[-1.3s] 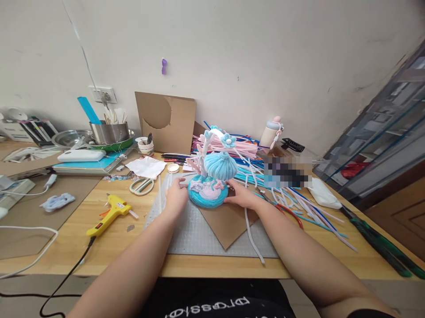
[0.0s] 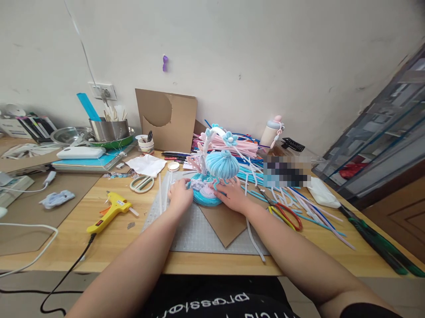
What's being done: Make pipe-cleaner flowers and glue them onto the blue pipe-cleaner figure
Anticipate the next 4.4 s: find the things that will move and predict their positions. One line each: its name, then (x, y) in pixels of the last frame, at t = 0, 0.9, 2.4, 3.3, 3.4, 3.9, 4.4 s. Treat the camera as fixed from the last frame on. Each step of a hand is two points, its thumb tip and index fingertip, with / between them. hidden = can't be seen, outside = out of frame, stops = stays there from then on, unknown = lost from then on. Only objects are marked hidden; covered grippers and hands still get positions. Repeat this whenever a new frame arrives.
small white pipe-cleaner flower: (188, 185) (184, 181) (206, 200) (195, 193) (192, 190) (186, 188) (213, 200)
left hand: (193, 185)/(188, 181) (186, 181)/(184, 179) (208, 199)/(201, 201) (192, 190)/(191, 192) (190, 187)/(188, 188) (185, 182)/(184, 181) (212, 198)/(208, 200)
right hand: (216, 192)/(212, 188) (232, 175)/(230, 181) (204, 205)/(206, 209) (215, 200)/(216, 202) (217, 201)/(219, 199) (222, 200)/(225, 187) (213, 202)/(218, 207)

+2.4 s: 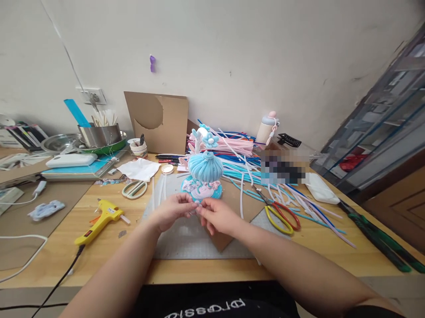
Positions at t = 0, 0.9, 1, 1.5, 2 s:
small white pipe-cleaner flower: (197, 205) (189, 197) (185, 193) (180, 191) (205, 204)
left hand: (199, 204)/(192, 205) (186, 193)/(185, 195) (183, 190)/(182, 191) (178, 185)/(178, 184) (204, 201)/(200, 204)
right hand: (196, 209)/(199, 214) (208, 203)/(210, 205) (211, 204)/(213, 201) (217, 202)/(219, 189) (206, 205)/(211, 210)

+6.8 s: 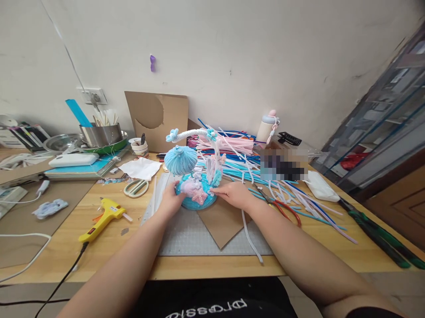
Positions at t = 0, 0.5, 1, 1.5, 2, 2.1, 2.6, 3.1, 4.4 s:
left hand: (186, 190)/(181, 183) (186, 195)/(180, 185) (181, 194)/(179, 186) (175, 200)/(169, 196) (207, 209)/(216, 196) (210, 208)/(216, 195) (209, 208)/(215, 196) (207, 207)/(215, 196) (119, 219)/(103, 215)
right hand: (216, 194)/(210, 193) (218, 195)/(215, 196) (214, 190)/(218, 197) (213, 196)/(219, 201) (214, 195)/(220, 199) (213, 195)/(220, 200) (219, 196)/(219, 196) (219, 196)/(219, 196) (217, 199)/(213, 198)

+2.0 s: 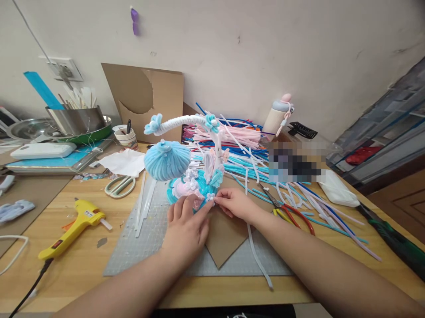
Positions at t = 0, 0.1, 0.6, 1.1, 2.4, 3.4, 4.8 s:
small white pipe-cleaner flower: (211, 199) (212, 200) (213, 200) (212, 200) (210, 201) (204, 231) (205, 230)
left hand: (202, 218)/(213, 202) (206, 216)/(214, 200) (205, 216)/(213, 200) (203, 214)/(212, 201) (91, 230)/(71, 224) (212, 237)/(208, 234) (211, 237)/(207, 233)
right hand: (211, 199)/(219, 204) (211, 199)/(218, 205) (218, 200)/(217, 200) (218, 200)/(217, 200) (216, 204)/(210, 203) (208, 232)/(210, 237) (209, 232)/(214, 243)

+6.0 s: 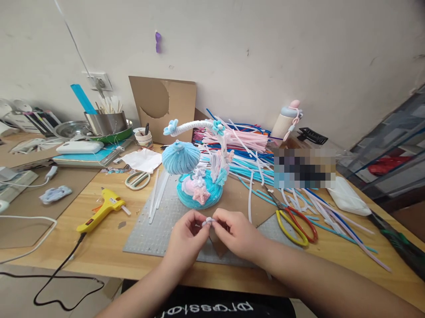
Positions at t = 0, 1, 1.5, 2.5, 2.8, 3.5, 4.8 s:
small white pipe-cleaner flower: (209, 222) (207, 219) (208, 221) (211, 211) (211, 211) (213, 208) (211, 219)
yellow hot glue gun: (104, 208) (104, 208) (104, 208) (104, 208) (106, 206) (148, 247) (173, 253)
left hand: (212, 224)/(208, 225) (213, 222)/(212, 219) (212, 223)/(212, 223) (140, 205)/(136, 202) (110, 208)/(100, 206) (158, 256)/(170, 244) (178, 251)/(184, 265)
right hand: (213, 223)/(217, 232) (212, 221)/(212, 227) (215, 224)/(218, 230) (214, 213)/(217, 216) (214, 212)/(217, 215) (217, 210)/(219, 212) (216, 218)/(221, 223)

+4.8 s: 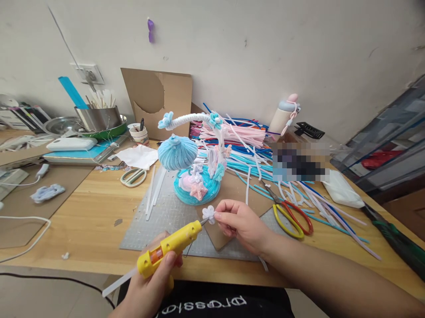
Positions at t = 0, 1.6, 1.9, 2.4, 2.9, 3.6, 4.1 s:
small white pipe-cleaner flower: (209, 215) (213, 192) (208, 214) (208, 209) (218, 191) (213, 193) (212, 193)
yellow hot glue gun: (169, 250) (93, 211) (86, 219) stops
left hand: (174, 247)/(182, 260) (92, 216)/(84, 221) (188, 227)/(187, 226) (206, 206)/(200, 216) (205, 205)/(205, 207) (206, 214)/(212, 195) (207, 211)/(215, 192)
right hand: (213, 214)/(218, 218) (220, 198)/(216, 201) (215, 222)/(211, 222) (216, 206)/(220, 213) (219, 192)/(225, 199) (213, 194)/(219, 199) (214, 195)/(219, 199)

